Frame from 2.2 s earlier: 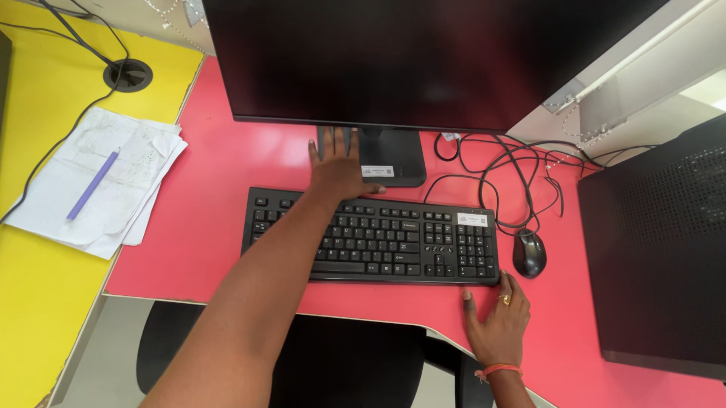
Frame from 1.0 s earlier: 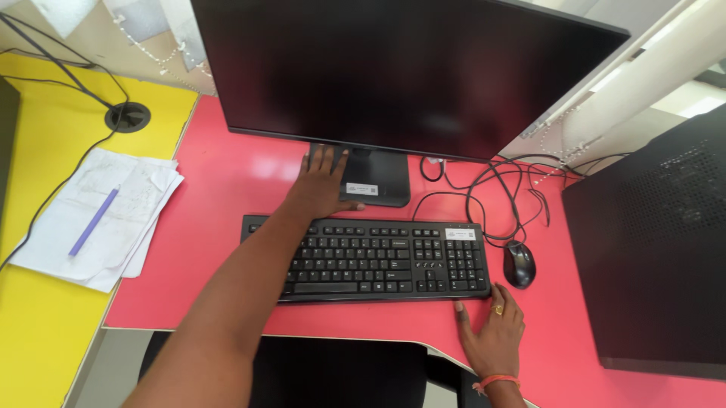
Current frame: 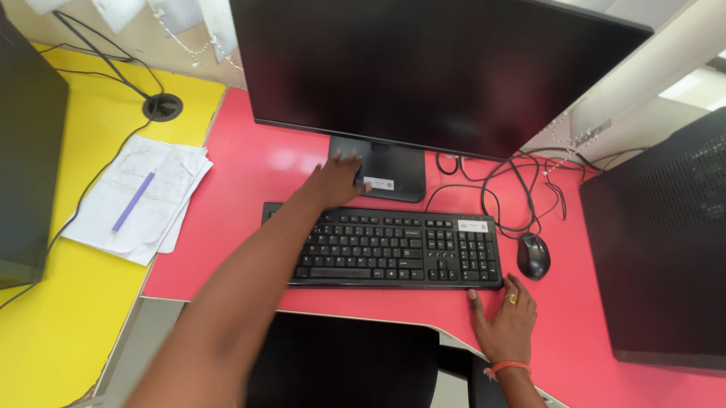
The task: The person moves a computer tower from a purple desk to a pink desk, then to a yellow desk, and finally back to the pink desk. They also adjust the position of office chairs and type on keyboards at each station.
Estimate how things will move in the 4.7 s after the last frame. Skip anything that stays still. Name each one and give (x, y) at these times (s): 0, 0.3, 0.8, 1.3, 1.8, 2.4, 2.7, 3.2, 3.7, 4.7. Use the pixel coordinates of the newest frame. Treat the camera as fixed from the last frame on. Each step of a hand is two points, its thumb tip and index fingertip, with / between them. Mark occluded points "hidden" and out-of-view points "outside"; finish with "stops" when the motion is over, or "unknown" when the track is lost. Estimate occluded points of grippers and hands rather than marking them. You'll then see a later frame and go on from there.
black keyboard: (380, 246) (380, 246) (382, 241) (378, 238) (378, 235) (378, 233) stops
left hand: (371, 191)/(361, 150) (312, 289)/(275, 208) (313, 285)/(252, 220) (311, 272)/(252, 221) (316, 274)/(248, 224) (317, 270)/(249, 224) (310, 266)/(251, 224) stops
right hand: (470, 293)/(505, 279) (468, 293)/(504, 277) (469, 292)/(503, 275) (478, 297)/(497, 279) (472, 289)/(499, 273) (465, 288)/(497, 271) (468, 286)/(496, 269) (471, 285)/(497, 267) (477, 283)/(504, 267) (519, 258)/(544, 251)

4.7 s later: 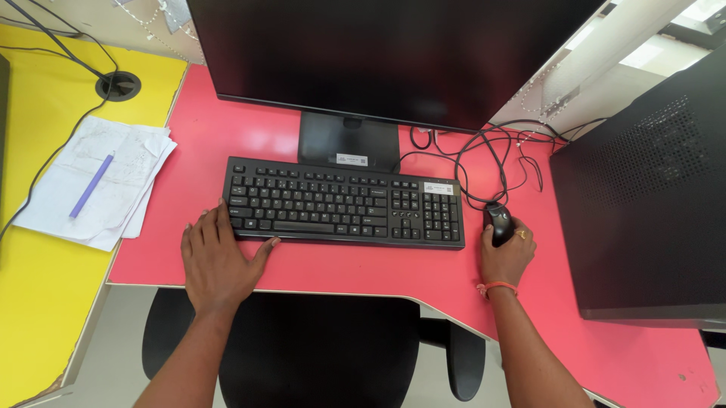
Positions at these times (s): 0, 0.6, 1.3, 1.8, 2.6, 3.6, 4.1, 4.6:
left hand: (275, 240)/(217, 202) (276, 240)/(217, 202) (276, 243)/(215, 203) (278, 244)/(213, 207) (275, 238)/(212, 202) (249, 291)/(171, 250) (182, 402)/(124, 331) outside/(27, 407)
right hand: (487, 227)/(512, 219) (479, 226)/(504, 216) (479, 226)/(510, 215) (441, 256)/(471, 228) (436, 263)/(467, 233) (431, 299)/(474, 269) (451, 360)/(472, 318) (390, 393)/(409, 337)

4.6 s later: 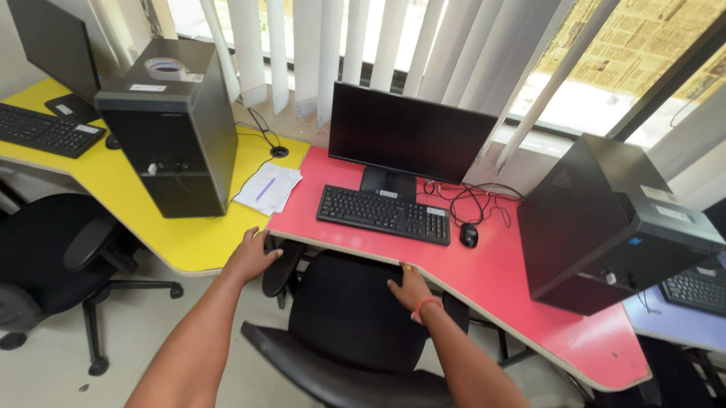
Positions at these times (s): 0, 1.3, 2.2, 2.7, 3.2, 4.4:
black computer tower: (176, 130) (176, 130) (176, 130) (187, 117) (189, 114) (186, 119)
left hand: (280, 252)/(265, 230) (34, 326)/(32, 307) (90, 129)/(78, 116) (139, 82)/(119, 55) (137, 89)/(121, 61) (122, 109)/(120, 66)
right hand: (390, 281)/(403, 261) (141, 305)/(160, 283) (194, 124)/(207, 122) (165, 59)/(188, 51) (172, 63)/(199, 73) (165, 68)/(196, 81)

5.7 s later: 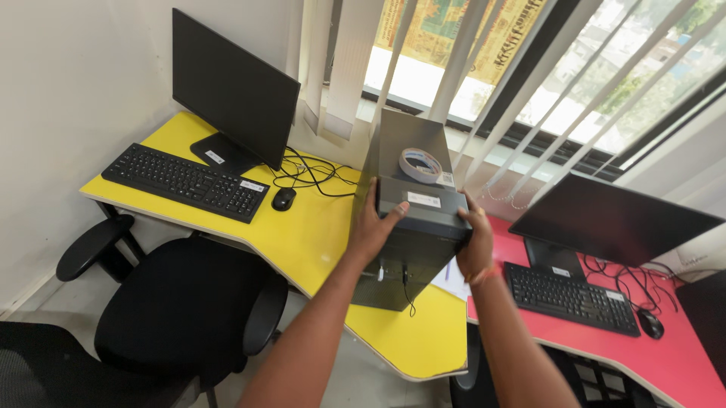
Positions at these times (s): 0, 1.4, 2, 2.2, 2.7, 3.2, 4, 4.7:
black computer tower: (411, 213) (406, 203) (406, 202) (406, 203) (400, 202) (394, 206) (401, 199) (401, 199)
left hand: (405, 206)/(372, 178) (389, 187)/(375, 166) (389, 184)/(377, 163) (389, 183)/(376, 165) (387, 181)/(372, 165) (380, 179)/(365, 171) (211, 363)/(197, 354) (76, 383)/(70, 380)
right hand: (462, 210)/(456, 196) (455, 208)/(440, 216) (454, 204)/(439, 211) (453, 204)/(438, 207) (448, 202)/(436, 202) (439, 201)/(448, 201) (376, 350)/(386, 310) (193, 399)/(195, 372)

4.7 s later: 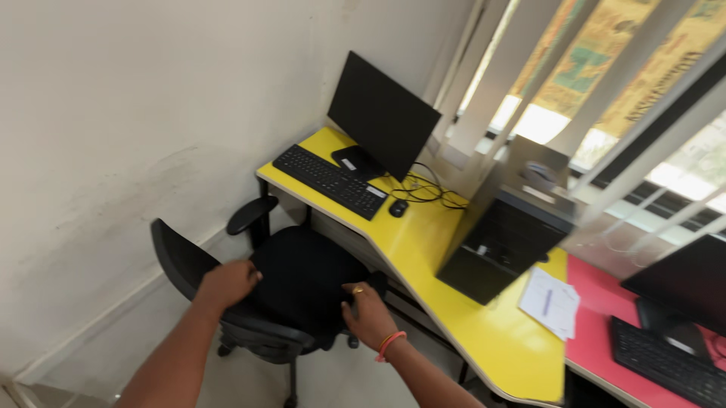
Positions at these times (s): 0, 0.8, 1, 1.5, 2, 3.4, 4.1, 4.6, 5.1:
left hand: (259, 275)/(252, 274) (277, 270)/(272, 261) (282, 243)/(275, 237) (288, 202)/(277, 193) (306, 167)/(290, 154) (306, 160)/(293, 147) stops
right hand: (345, 304)/(345, 288) (312, 291)/(314, 289) (339, 269)/(340, 265) (368, 220)/(380, 216) (370, 212)/(396, 205) (393, 205)/(409, 210) (403, 196)/(418, 199) (395, 207)/(414, 207) (395, 207)/(413, 209)

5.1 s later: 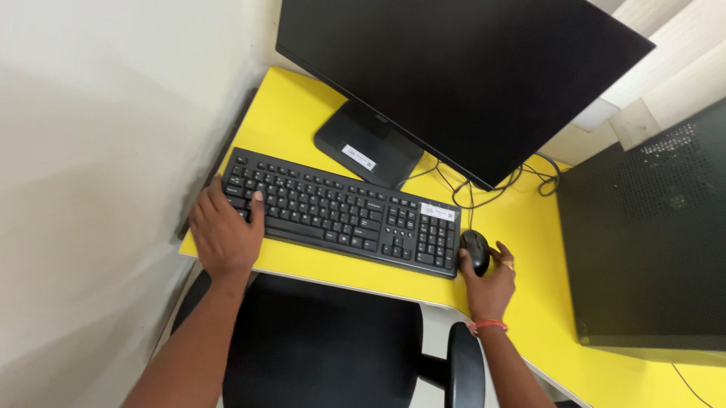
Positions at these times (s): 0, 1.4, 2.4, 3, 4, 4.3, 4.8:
black flat-screen monitor: (459, 79) (472, 69) (460, 56) (452, 45) (449, 41) (442, 49) (454, 60)
left hand: (258, 195)/(217, 175) (349, 167)/(371, 128) (382, 173)/(373, 118) (400, 170)/(384, 116) (400, 164)/(385, 113) (399, 158)/(383, 116) (276, 166)/(236, 128)
right hand: (465, 252)/(496, 245) (498, 231)/(497, 228) (494, 233)/(495, 230) (495, 234)/(494, 232) (493, 235)/(495, 232) (491, 238)/(493, 235) (488, 238)/(493, 238)

